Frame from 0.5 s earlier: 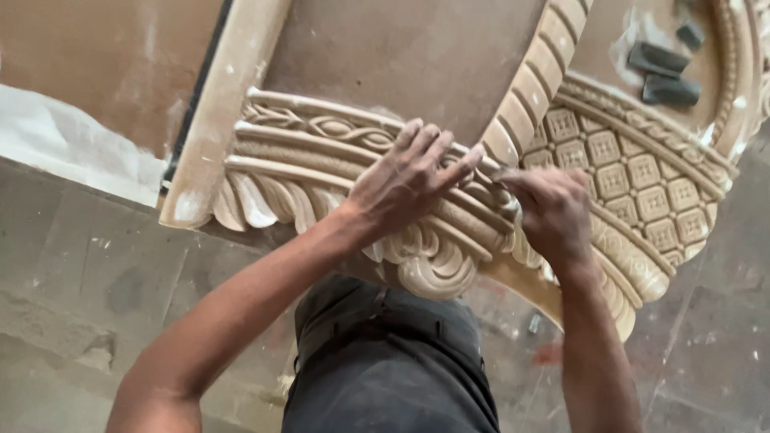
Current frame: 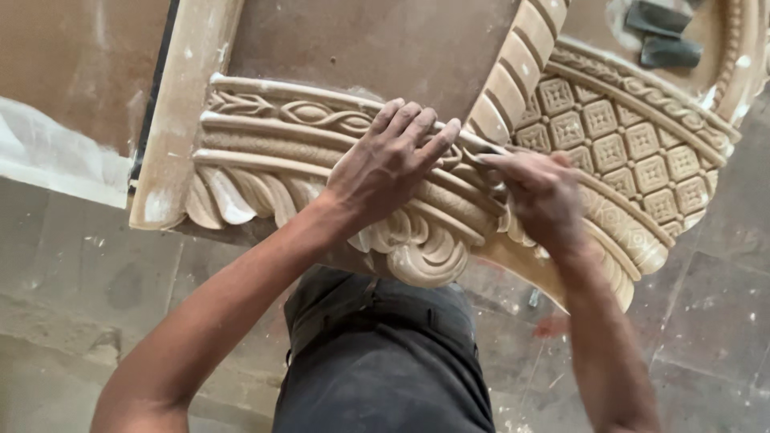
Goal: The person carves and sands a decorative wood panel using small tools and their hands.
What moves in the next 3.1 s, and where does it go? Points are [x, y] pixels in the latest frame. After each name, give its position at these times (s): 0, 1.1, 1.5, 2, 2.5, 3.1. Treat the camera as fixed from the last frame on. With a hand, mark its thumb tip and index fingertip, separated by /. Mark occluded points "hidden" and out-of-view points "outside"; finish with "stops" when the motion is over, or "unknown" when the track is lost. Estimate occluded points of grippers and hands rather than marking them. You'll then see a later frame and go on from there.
small folded dark sandpaper piece: [488, 153] [472, 146] [464, 156] [474, 173] [491, 147] [451, 148]
left hand: [420, 151]/[452, 117] [368, 125]/[385, 103] [347, 124]/[359, 107] [346, 137]/[360, 113] [349, 132]/[358, 116] [345, 128]/[354, 111]
right hand: [504, 165]/[489, 163] [486, 167]/[472, 152] [477, 162]/[470, 156] [483, 175]/[478, 162] [496, 155]/[491, 144] [458, 152]/[453, 147]

